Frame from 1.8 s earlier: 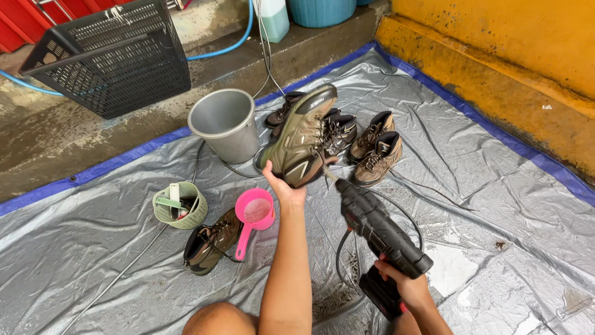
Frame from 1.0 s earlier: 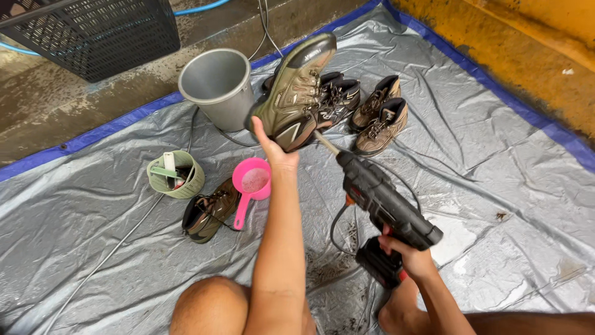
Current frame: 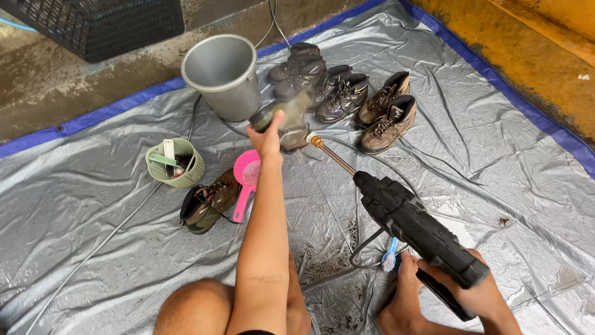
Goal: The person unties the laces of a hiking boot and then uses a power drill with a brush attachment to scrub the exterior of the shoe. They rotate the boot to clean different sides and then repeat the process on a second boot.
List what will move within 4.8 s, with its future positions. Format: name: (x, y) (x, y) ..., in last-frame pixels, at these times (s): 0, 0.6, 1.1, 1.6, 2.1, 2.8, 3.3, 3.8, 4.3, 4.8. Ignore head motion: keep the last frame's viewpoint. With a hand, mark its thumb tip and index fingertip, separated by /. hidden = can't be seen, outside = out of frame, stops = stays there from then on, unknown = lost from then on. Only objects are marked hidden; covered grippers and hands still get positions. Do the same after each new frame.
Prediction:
olive green hiking boot: (286, 119) (301, 127) (295, 129) (290, 127) (286, 124) (277, 116) (277, 118) (279, 120) (285, 131) (293, 145)
black cordless pressure washer gun: (416, 228) (428, 236) (422, 231) (416, 233) (398, 222) (369, 198) (392, 206) (394, 208) (387, 191) (363, 169)
left hand: (281, 113)/(255, 122) (272, 142)/(284, 140) (276, 133)/(275, 155) (290, 137)/(267, 132) (293, 134)/(260, 128) (285, 125)/(251, 126) (279, 130)/(251, 133) (283, 128)/(251, 131) (275, 139)/(271, 153) (268, 165)/(286, 164)
right hand: (420, 267)/(422, 271) (433, 273)/(438, 274) (427, 273)/(433, 274) (422, 269)/(424, 267) (403, 258)/(417, 267) (382, 229)/(396, 226) (401, 237)/(419, 244) (403, 245)/(417, 250) (394, 224)/(407, 231) (368, 193)/(380, 192)

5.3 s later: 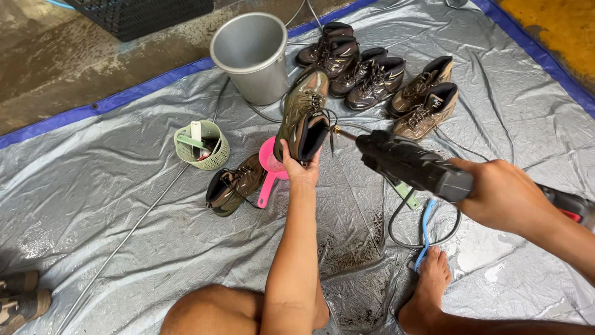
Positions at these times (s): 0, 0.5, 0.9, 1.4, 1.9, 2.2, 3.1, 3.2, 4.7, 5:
olive green hiking boot: (303, 114) (296, 103) (296, 100) (324, 118) (326, 120) (323, 119) (321, 120) (322, 122) (324, 96) (324, 96)
black cordless pressure washer gun: (411, 166) (428, 166) (435, 174) (446, 192) (445, 190) (450, 186) (449, 182) (446, 185) (465, 182) (466, 180)
left hand: (282, 139)/(298, 134) (282, 118)/(290, 126) (281, 117)/(276, 142) (304, 128)/(315, 123) (305, 132)/(318, 134) (305, 131)/(311, 135) (305, 132)/(310, 138) (308, 132)/(304, 146) (311, 123)/(309, 115) (308, 123)/(308, 116)
right hand: (466, 197)/(455, 191) (451, 205)/(459, 205) (450, 217)/(457, 213) (478, 230)/(480, 227) (485, 227)/(479, 222) (488, 224)/(481, 219) (474, 229)/(487, 235) (475, 228)/(473, 227) (489, 223)/(493, 221) (488, 221)/(491, 218)

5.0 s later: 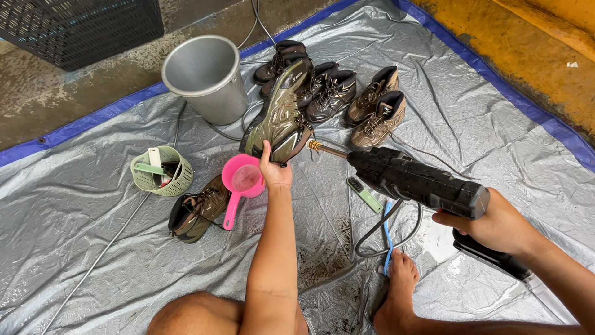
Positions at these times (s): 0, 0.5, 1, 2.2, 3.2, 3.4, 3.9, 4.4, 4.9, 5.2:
olive green hiking boot: (279, 114) (277, 119) (286, 140) (261, 146) (244, 177) (223, 166) (181, 184) (193, 187) (199, 188) (194, 190)
black cordless pressure washer gun: (416, 181) (384, 179) (340, 188) (336, 196) (336, 196) (336, 196) (336, 196) (336, 196) (338, 202) (342, 201)
left hand: (266, 141)/(267, 133) (276, 134)/(270, 139) (288, 155)/(263, 157) (223, 143)/(244, 161) (196, 188)/(196, 206) (209, 217)/(199, 207) (198, 216)/(195, 224) (183, 226)/(177, 198) (197, 210)/(185, 184) (255, 196)/(260, 175)
right hand: (436, 220)/(439, 216) (396, 213)/(406, 208) (361, 211)/(357, 196) (268, 171)/(277, 150) (242, 174)/(247, 165) (220, 162)/(226, 153) (173, 190)/(179, 180) (260, 192)/(257, 188) (323, 211)/(334, 184) (330, 212)/(334, 178)

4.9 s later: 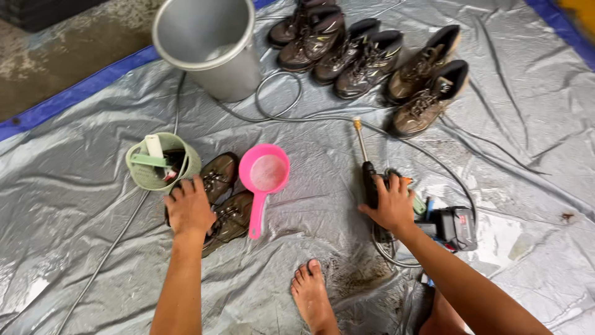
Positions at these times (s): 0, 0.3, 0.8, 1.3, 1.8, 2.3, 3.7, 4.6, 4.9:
black cordless pressure washer gun: (381, 200) (384, 197) (418, 202) (415, 213) (415, 213) (415, 213) (415, 213) (406, 220) (407, 216)
tan brown hiking boot: (429, 100) (429, 100) (429, 100) (432, 103) (395, 132) (336, 190) (334, 194) stops
tan brown hiking boot: (422, 66) (422, 66) (422, 66) (422, 66) (422, 66) (422, 66) (408, 111) (415, 163) (415, 163)
left hand: (211, 210)/(195, 178) (285, 200)/(290, 171) (335, 214)/(342, 193) (332, 228)/(341, 208) (371, 176)/(362, 145) (340, 215)/(347, 184) (342, 205)/(330, 196) (344, 196)/(336, 198) (342, 199)/(335, 186)
right hand: (361, 209)/(375, 177) (367, 209)/(375, 169) (398, 197)/(413, 172) (453, 97)/(448, 81) (391, 135)/(392, 133) (418, 105)/(409, 97) (392, 124)/(394, 136) (436, 240)/(424, 223) (433, 252)/(428, 231)

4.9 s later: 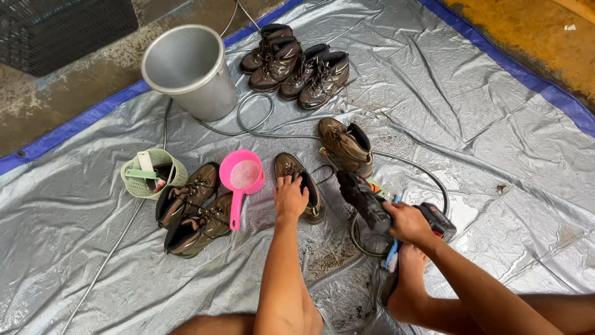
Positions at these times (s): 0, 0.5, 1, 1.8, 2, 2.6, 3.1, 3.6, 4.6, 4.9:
black cordless pressure washer gun: (364, 200) (369, 183) (381, 212) (354, 196) (352, 199) (360, 210) (366, 186) (377, 184) (382, 190) (383, 186)
tan brown hiking boot: (299, 187) (303, 187) (302, 179) (299, 174) (298, 174) (297, 174) (292, 161) (289, 154) (298, 168) (290, 146)
left hand: (306, 188)/(301, 179) (293, 179)/(299, 173) (289, 169)/(298, 157) (287, 166)/(295, 160) (289, 169)/(294, 161) (283, 164)/(294, 159) (276, 152)/(289, 147) (280, 153)/(290, 145) (300, 171)/(293, 151) (305, 167)/(291, 136)
right hand: (389, 227)/(382, 210) (403, 210)/(388, 182) (430, 241)/(406, 211) (398, 215)/(378, 196) (398, 218)/(377, 200) (415, 229)/(387, 210) (416, 215)/(392, 187) (420, 216)/(402, 186) (423, 212)/(419, 209) (431, 219)/(414, 187)

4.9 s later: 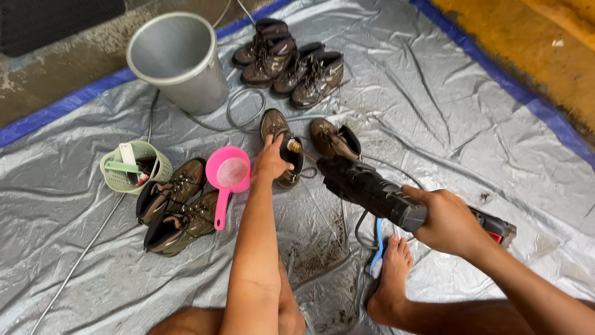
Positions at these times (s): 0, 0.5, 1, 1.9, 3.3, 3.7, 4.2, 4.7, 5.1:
black cordless pressure washer gun: (372, 192) (373, 196) (377, 198) (382, 192) (357, 193) (344, 179) (337, 184) (345, 199) (369, 203)
tan brown hiking boot: (280, 146) (281, 146) (273, 133) (265, 135) (254, 131) stops
left hand: (294, 168)/(281, 135) (287, 171)/(278, 139) (280, 168)/(279, 134) (281, 172)/(273, 135) (270, 164)/(266, 136) (268, 167)/(265, 134) (267, 166)/(265, 133) (277, 164)/(273, 134) (279, 154)/(278, 132)
right hand: (417, 226)/(402, 194) (425, 223)/(401, 196) (423, 226)/(408, 218) (378, 237)/(380, 234) (356, 232)/(358, 229) (345, 216)/(347, 213) (342, 218)/(343, 215) (351, 237)/(357, 226) (376, 240)/(382, 235)

